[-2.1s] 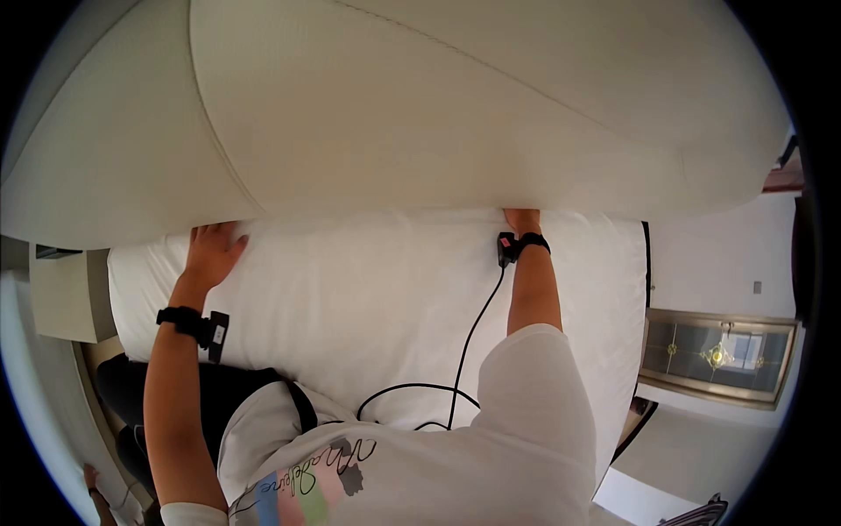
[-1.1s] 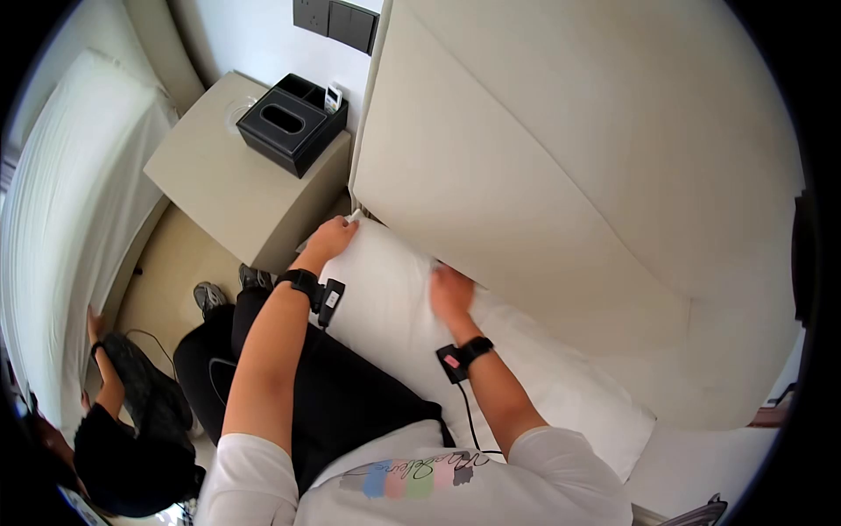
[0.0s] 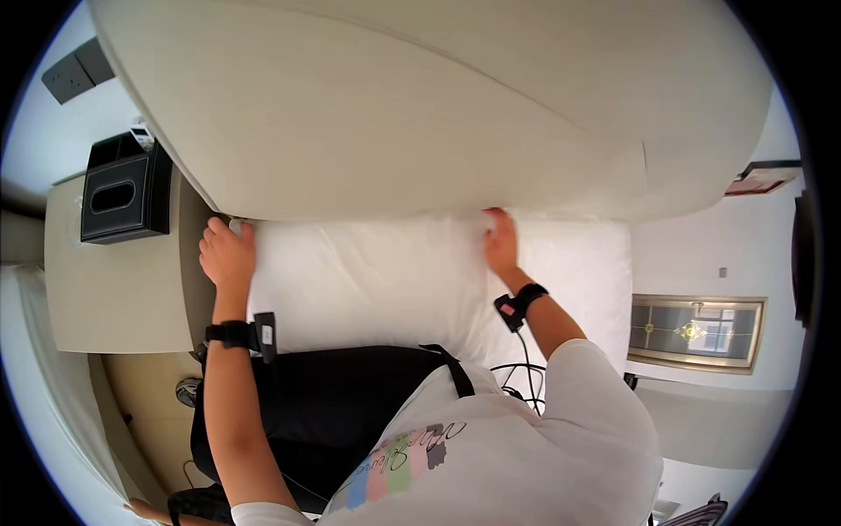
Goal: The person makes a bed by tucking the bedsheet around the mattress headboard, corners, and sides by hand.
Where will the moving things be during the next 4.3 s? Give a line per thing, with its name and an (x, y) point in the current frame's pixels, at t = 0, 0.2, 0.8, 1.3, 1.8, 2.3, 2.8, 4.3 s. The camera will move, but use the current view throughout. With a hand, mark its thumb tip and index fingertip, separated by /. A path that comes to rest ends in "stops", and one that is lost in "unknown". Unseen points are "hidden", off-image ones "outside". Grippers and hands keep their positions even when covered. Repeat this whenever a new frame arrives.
white bedsheet: (420, 287) (437, 284) (503, 284) (515, 278) (586, 282) (532, 273) (509, 278) (451, 281)
left hand: (242, 226)/(225, 234) (322, 231)/(309, 218) (388, 220)/(358, 198) (386, 218)/(351, 201) (478, 226)/(457, 197) (467, 228)/(444, 199) (474, 227)/(449, 197) (245, 221)/(239, 236)
right hand: (492, 231)/(487, 211) (520, 216)/(525, 207) (531, 216)/(527, 212) (562, 206)/(563, 207) (503, 214)/(501, 200) (595, 220)/(602, 216) (553, 205)/(557, 203) (522, 238)/(519, 222)

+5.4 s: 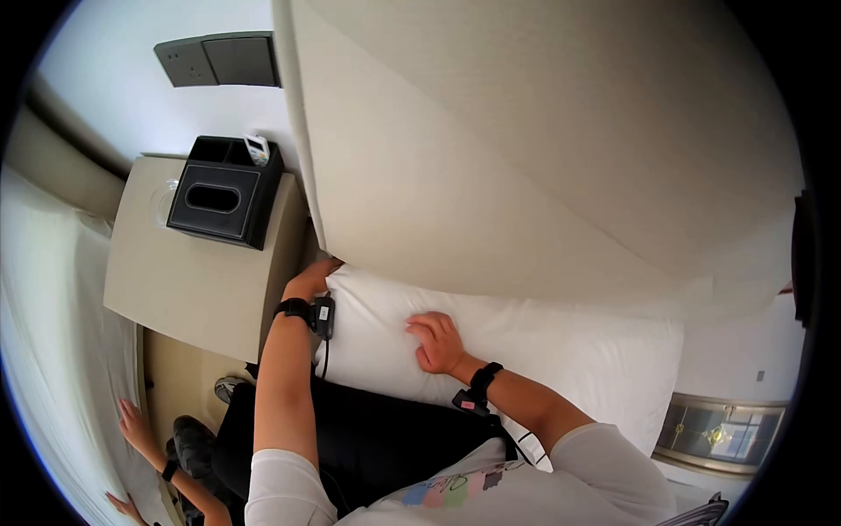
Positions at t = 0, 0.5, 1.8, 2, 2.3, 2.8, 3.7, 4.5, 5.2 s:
white bedsheet: (513, 342) (546, 356) (611, 395) (625, 394) (602, 383) (619, 379) (607, 386) (595, 362) (592, 356)
left hand: (340, 279)/(347, 262) (307, 269)/(308, 268) (337, 265)/(330, 263) (332, 270)/(324, 269) (337, 262)/(324, 260) (349, 258)/(333, 251) (413, 317)/(406, 280) (351, 328)/(322, 303) (483, 343)/(487, 290)
right hand: (424, 344)/(411, 328) (424, 346)/(410, 330) (579, 345)/(587, 328) (596, 323)/(607, 307) (540, 302)/(556, 284) (582, 320)/(588, 305) (489, 317)/(482, 304) (640, 319)/(647, 314) (640, 303)/(640, 303)

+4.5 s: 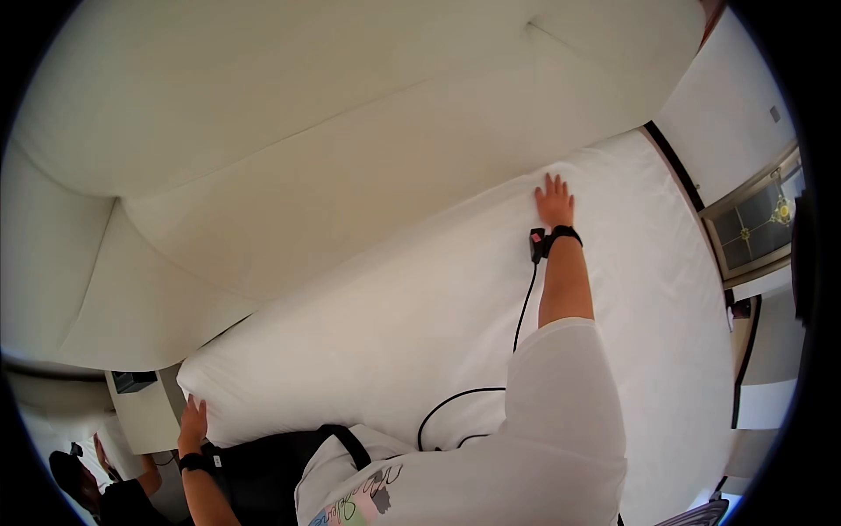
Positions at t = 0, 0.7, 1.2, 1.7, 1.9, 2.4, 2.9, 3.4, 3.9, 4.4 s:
white bedsheet: (467, 302) (448, 301) (386, 342) (370, 347) (372, 351) (386, 351) (387, 345) (490, 317) (527, 299) (460, 318)
left hand: (202, 401)/(188, 393) (275, 370)/(247, 328) (313, 327)/(292, 288) (275, 314)/(266, 307) (222, 344)/(212, 334) (218, 357)/(211, 341) (222, 360)/(201, 350) (255, 330)/(240, 320) (208, 345)/(199, 342) (192, 376)/(198, 387)
right hand: (539, 189)/(548, 174) (512, 176)/(520, 173) (377, 253)/(382, 237) (382, 247)/(381, 233) (382, 247)/(380, 233) (391, 244)/(394, 237) (394, 243)/(396, 237) (280, 343)/(270, 327) (406, 250)/(422, 227) (250, 373)/(237, 343)

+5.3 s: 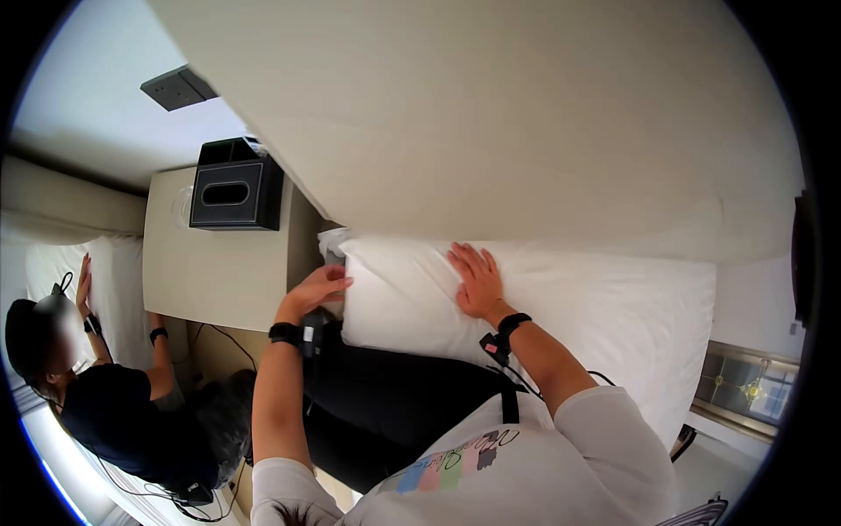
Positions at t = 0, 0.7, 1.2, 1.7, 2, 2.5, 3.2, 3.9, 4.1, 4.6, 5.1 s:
white bedsheet: (565, 302) (547, 376) (562, 443) stops
left hand: (351, 280)/(349, 275) (311, 287)/(305, 290) (204, 389)/(223, 386) (215, 500)/(231, 490) outside outside outside outside outside unknown
right hand: (466, 286)/(452, 253) (423, 320)/(439, 282) (417, 503)/(430, 487) outside outside outside outside outside outside outside outside

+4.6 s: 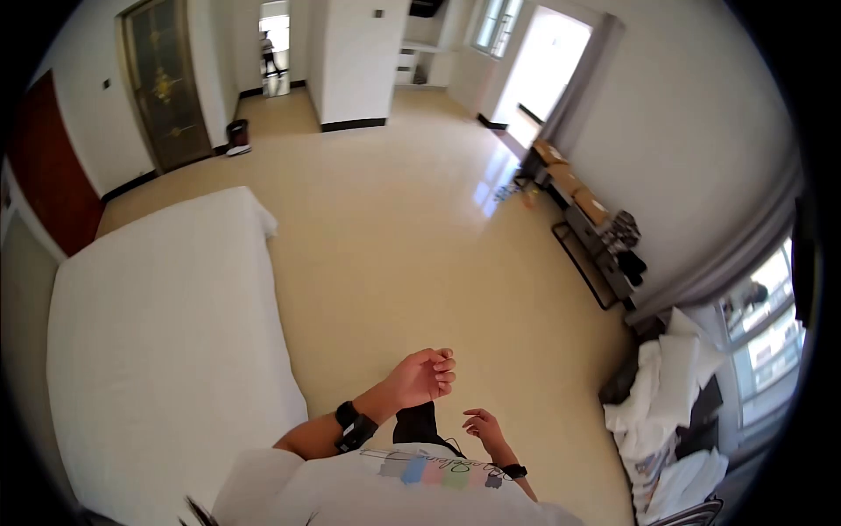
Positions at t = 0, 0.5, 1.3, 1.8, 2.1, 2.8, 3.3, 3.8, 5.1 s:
white bedsheet: (164, 348) (164, 348) (164, 348) (164, 348) (164, 348) (164, 348) (164, 348) (164, 348) (96, 302)
left hand: (436, 357)/(437, 357) (272, 278)/(273, 279) (228, 130)/(229, 129) (205, 152)/(205, 152) (171, 101)/(172, 100) (115, 166)/(114, 166) (71, 202)/(71, 201) (60, 269)/(58, 279) (76, 259)/(73, 266)
right hand: (470, 422)/(463, 418) (358, 196)/(350, 199) (292, 124)/(291, 130) (214, 112)/(214, 116) (207, 115)/(207, 120) (105, 79)/(105, 79) (53, 164)/(52, 165) (51, 256)/(50, 262) (74, 277)/(74, 279)

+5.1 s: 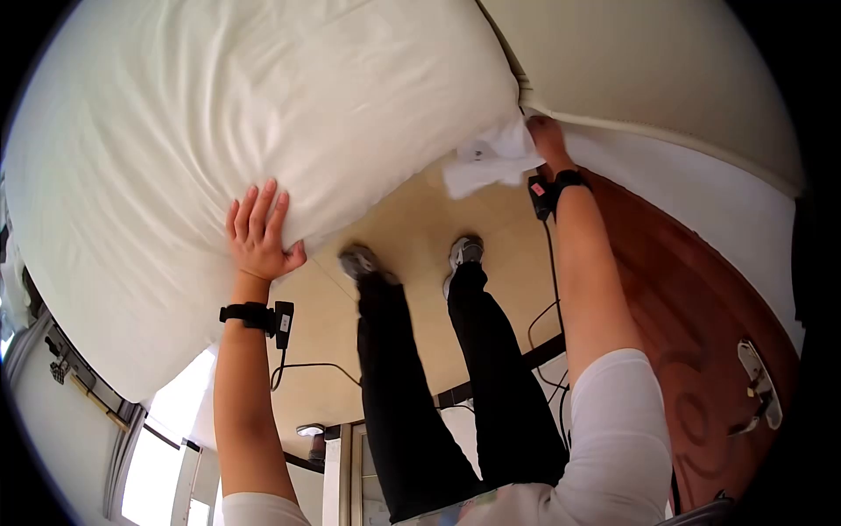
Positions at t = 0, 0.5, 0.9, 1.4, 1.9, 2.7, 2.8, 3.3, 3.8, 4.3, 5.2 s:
white bedsheet: (217, 138) (210, 127) (164, 120) (162, 117) (163, 124) (280, 103) (281, 110) (331, 127) (288, 124) (290, 117) (292, 115)
left hand: (298, 233)/(281, 191) (296, 236)/(279, 192) (292, 254)/(288, 210) (292, 259)/(288, 224) (408, 271)/(440, 255) (481, 127)/(470, 126) (476, 128)/(470, 123) (523, 151)/(552, 139) (497, 149)/(518, 129) (484, 119)/(485, 118) (495, 141)/(504, 113)
right hand: (522, 123)/(522, 118) (506, 133)/(524, 114) (476, 164)/(481, 161) (523, 128)/(528, 108) (515, 140)/(528, 140) (469, 145)/(470, 129) (466, 152)/(471, 128) (505, 128)/(500, 112) (472, 114)/(470, 120) (489, 125)/(486, 112) (484, 114)/(484, 111)

